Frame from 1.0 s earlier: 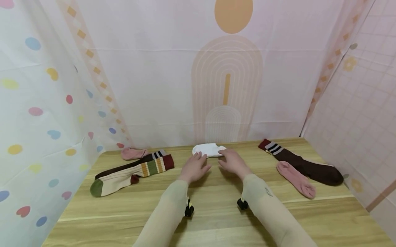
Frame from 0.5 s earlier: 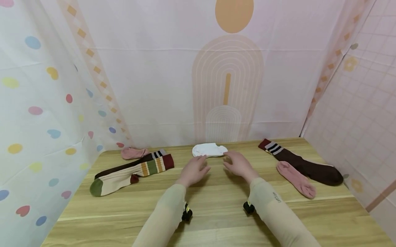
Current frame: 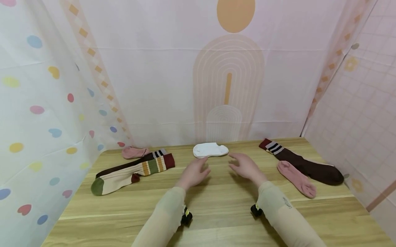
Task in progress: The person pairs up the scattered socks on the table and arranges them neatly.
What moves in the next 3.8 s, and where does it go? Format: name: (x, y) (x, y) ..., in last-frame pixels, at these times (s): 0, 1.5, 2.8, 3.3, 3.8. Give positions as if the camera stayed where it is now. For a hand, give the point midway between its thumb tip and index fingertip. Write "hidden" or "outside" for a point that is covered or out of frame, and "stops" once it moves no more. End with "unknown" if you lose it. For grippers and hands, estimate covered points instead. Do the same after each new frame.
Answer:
left hand: (200, 162) (217, 172) (223, 178) (226, 180) (228, 181)
right hand: (220, 159) (269, 165) unknown

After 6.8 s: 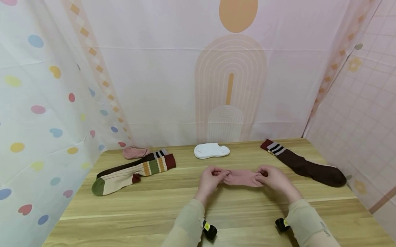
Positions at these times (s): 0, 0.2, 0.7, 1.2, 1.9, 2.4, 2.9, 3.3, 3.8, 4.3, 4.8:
pink ankle sock: (242, 178) (239, 176) (233, 172) (227, 170) (218, 166) (215, 165) stops
left hand: (217, 171) (214, 170) (207, 167) (201, 165) (192, 162) (191, 161) (191, 162) (191, 161) (190, 161) stops
right hand: (246, 175) (243, 172) (237, 168) (232, 165) (222, 161) (219, 161) (219, 160) (218, 158) (217, 156) (214, 156) (209, 164)

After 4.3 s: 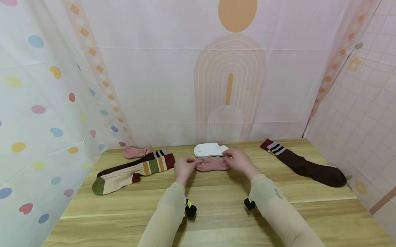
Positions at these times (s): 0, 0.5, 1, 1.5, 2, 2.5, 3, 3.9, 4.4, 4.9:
left hand: (190, 160) (188, 161) (183, 161) (174, 158) (166, 156) (156, 153) (148, 153) (144, 153) (144, 149) (140, 158)
right hand: (214, 156) (209, 164) (205, 164) (207, 166) stops

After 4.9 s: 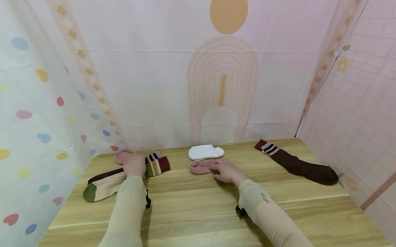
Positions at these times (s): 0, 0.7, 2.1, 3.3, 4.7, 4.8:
pink ankle sock: (124, 157) (137, 158) (166, 171) (166, 171) (172, 175) (171, 176)
left hand: (133, 162) (131, 153) (144, 160) (146, 159) (148, 170) (148, 171)
right hand: (202, 171) (202, 171) (202, 172) (183, 169) (177, 176) (177, 176)

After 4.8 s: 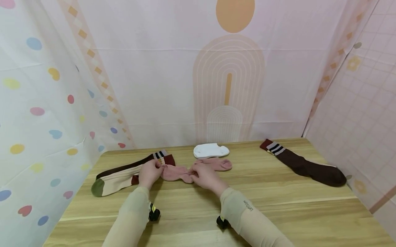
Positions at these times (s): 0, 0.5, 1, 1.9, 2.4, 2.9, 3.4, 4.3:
pink ankle sock: (176, 174) (177, 176) (177, 178) (177, 178) (178, 180) (180, 182) (183, 182) (198, 175)
left hand: (154, 168) (155, 169) (154, 171) (153, 174) (153, 175) (153, 179) (156, 179) (171, 174)
right hand: (182, 173) (179, 178) (180, 185) (183, 178) (187, 177) (190, 182) (191, 181) (204, 170)

